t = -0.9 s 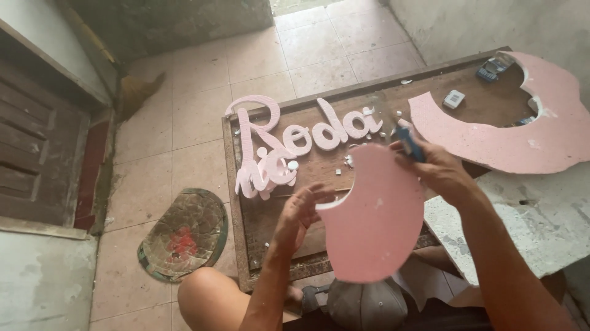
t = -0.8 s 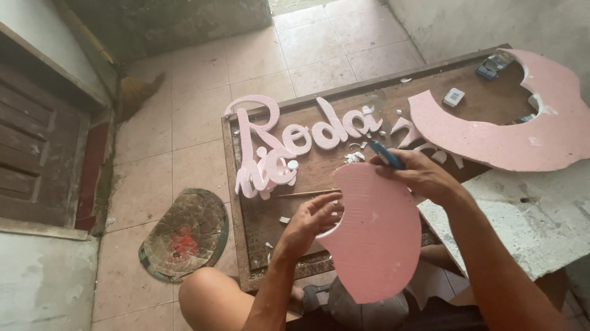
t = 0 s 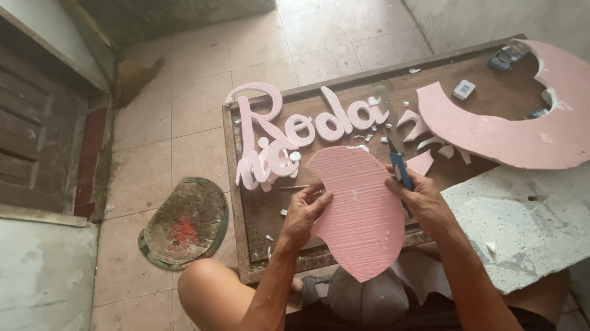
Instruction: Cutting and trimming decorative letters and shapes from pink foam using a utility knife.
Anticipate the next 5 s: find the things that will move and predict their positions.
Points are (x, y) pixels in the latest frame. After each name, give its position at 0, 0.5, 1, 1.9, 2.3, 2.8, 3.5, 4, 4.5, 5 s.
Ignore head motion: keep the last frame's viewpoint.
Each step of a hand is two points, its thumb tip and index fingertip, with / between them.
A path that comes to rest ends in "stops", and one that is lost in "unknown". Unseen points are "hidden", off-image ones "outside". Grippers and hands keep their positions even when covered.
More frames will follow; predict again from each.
rounded pink foam piece: (358, 210) (350, 205) (337, 196) (317, 181) (283, 168) (259, 166) (276, 168) stops
blue utility knife: (399, 169) (392, 167) (394, 172) (383, 177) (374, 186) (342, 204) (351, 188) (342, 179) stops
left hand: (331, 194)/(331, 182) (325, 189)/(325, 179) (310, 182)/(309, 174) (310, 179)/(299, 182) (286, 177)/(269, 166) (264, 175)/(245, 165) (284, 175)/(267, 168) stops
right hand: (385, 180)/(383, 176) (379, 178)/(377, 175) (378, 178)/(378, 168) (365, 189)/(365, 176) (368, 196)/(372, 182) (340, 213)/(341, 197) (354, 203)/(355, 185) (349, 193)/(347, 175) stops

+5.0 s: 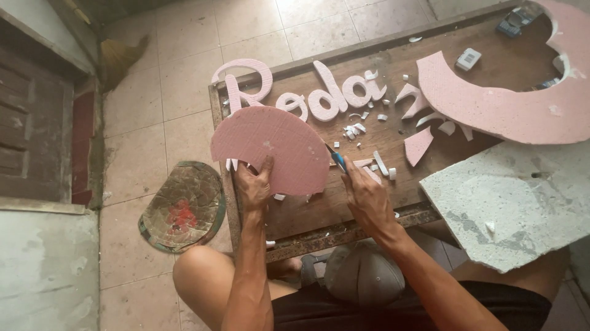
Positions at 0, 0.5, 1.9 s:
right hand: (344, 177)/(343, 158) (345, 178)/(344, 159) (345, 189)/(346, 170)

